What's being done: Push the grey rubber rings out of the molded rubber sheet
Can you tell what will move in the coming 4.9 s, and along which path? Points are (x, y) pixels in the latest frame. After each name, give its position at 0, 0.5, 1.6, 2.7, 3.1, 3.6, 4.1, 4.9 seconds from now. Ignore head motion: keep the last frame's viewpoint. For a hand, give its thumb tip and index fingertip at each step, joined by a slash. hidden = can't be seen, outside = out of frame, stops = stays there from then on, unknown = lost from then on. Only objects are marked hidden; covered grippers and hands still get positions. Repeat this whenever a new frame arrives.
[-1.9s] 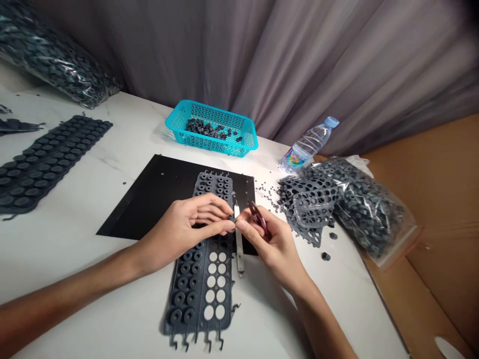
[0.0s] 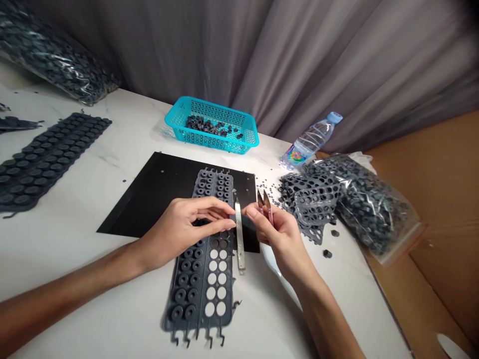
pink thread snips: (265, 207) (261, 213) (259, 214) (258, 217) (254, 213) (281, 204) (268, 207) (251, 213)
left hand: (235, 225)/(235, 217) (233, 223)/(237, 216) (232, 225)/(232, 219) (230, 223)/(228, 210) (227, 222)/(229, 214) (230, 218)/(229, 208) (233, 219)/(236, 209) (229, 214)/(236, 210)
right hand: (249, 208)/(247, 219) (242, 216)/(239, 226) (236, 222)/(237, 224) (234, 220)/(234, 224) (234, 212)/(238, 228) (267, 199)/(275, 217) (262, 207)/(266, 207) (251, 208)/(246, 204)

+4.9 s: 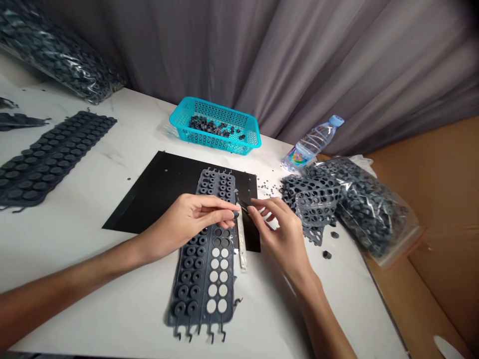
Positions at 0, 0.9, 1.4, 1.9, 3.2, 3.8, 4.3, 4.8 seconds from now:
white craft knife: (241, 236) (241, 236) (241, 236) (241, 236) (278, 207) (275, 225) (272, 226) (269, 228)
small grey rubber ring: (236, 214) (308, 215) (338, 215) hidden hidden hidden hidden hidden
left hand: (233, 214)/(240, 210) (221, 205)/(224, 197) (221, 218)/(229, 208) (221, 219)/(228, 211) (227, 213)/(229, 213) stops
right hand: (254, 208)/(249, 204) (325, 200)/(324, 205) (328, 200)/(327, 201) (239, 220)/(241, 205) (265, 194)/(244, 199) (239, 207)/(241, 214) (238, 212)/(238, 215) (234, 215)/(238, 215)

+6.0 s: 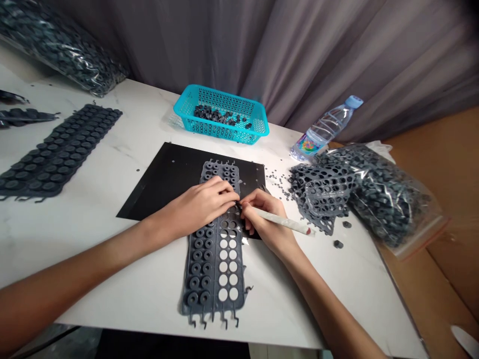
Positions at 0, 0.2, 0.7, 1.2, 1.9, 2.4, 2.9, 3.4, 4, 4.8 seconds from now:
left hand: (230, 204)/(237, 203) (222, 201)/(232, 202) (233, 201)/(239, 201) (234, 202)/(237, 203) (234, 200)/(237, 202) (237, 196)/(235, 200) (231, 201)/(237, 198) (231, 198)/(236, 199) (232, 198)/(236, 198) (234, 201)/(235, 197)

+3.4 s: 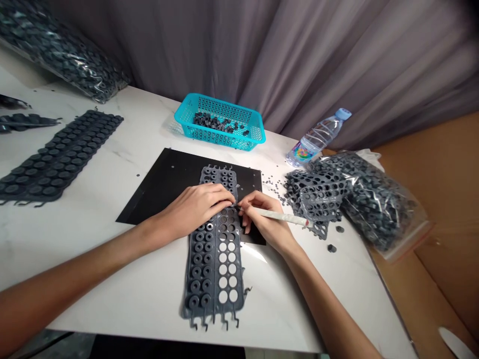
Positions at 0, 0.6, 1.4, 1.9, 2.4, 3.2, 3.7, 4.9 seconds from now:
white craft knife: (275, 215) (274, 217) (273, 218) (275, 224) (276, 220) (274, 221) (271, 229) (270, 232)
right hand: (243, 207)/(243, 208) (241, 206)/(242, 208) (240, 208)/(241, 210) (241, 208)/(242, 212) (244, 205)/(244, 209) (242, 205)/(244, 209) (241, 211)/(243, 216) (254, 199)/(247, 209)

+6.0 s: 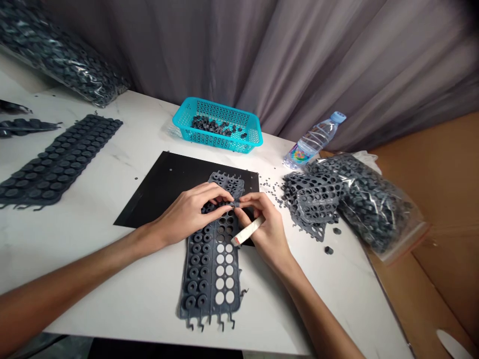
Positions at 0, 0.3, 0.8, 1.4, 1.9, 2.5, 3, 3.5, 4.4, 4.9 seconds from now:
white craft knife: (251, 228) (243, 231) (238, 232) (238, 226) (238, 233) (240, 225) (244, 224) (241, 227) (265, 216) (266, 220)
small grey rubber ring: (235, 204) (233, 206) hidden hidden hidden hidden hidden hidden hidden (247, 206)
left hand: (229, 207)/(232, 203) (228, 204)/(234, 202) (225, 206)/(233, 201) (221, 197)/(209, 194) (230, 211)/(217, 194) (230, 212)/(222, 195) (231, 210)/(221, 191) (233, 202)/(216, 191) (226, 190)/(212, 185) (228, 189)/(218, 183)
right hand: (238, 208)/(242, 202) (238, 211)/(238, 202) (234, 213)/(230, 207) (238, 208)/(235, 208) (236, 211)/(236, 209) (243, 205)/(241, 210) (244, 209)/(242, 205) (233, 211)/(241, 212) (258, 203)/(259, 208) (248, 211)/(248, 204)

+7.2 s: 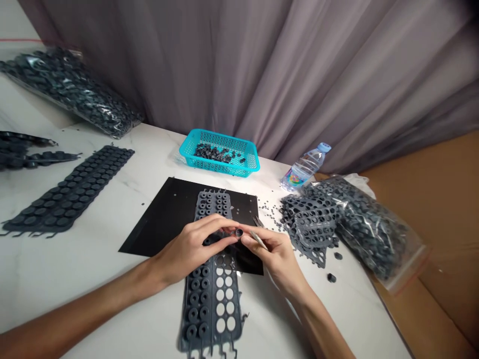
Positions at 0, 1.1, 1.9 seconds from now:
white craft knife: (259, 240) (252, 234) (267, 220)
left hand: (234, 240)/(241, 232) (209, 148)/(212, 149) (218, 230)/(224, 227)
right hand: (243, 238)/(235, 227) (272, 240)/(258, 223) (262, 201)/(240, 215)

